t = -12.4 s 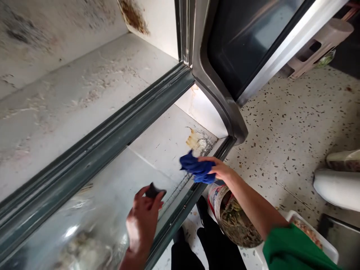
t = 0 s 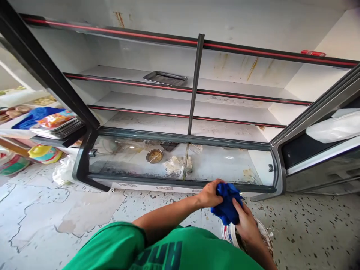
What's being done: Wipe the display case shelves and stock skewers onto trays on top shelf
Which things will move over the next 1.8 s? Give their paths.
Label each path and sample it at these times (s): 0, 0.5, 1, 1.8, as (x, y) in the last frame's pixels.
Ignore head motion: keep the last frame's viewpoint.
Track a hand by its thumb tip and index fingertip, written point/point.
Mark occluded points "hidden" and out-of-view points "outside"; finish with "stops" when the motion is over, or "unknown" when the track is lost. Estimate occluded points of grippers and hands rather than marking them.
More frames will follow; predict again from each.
blue cleaning cloth: (227, 202) (209, 167) (231, 148) (184, 147)
left hand: (221, 200)/(227, 184) (193, 169)/(191, 168) (203, 149)/(203, 148) (133, 167)/(135, 172)

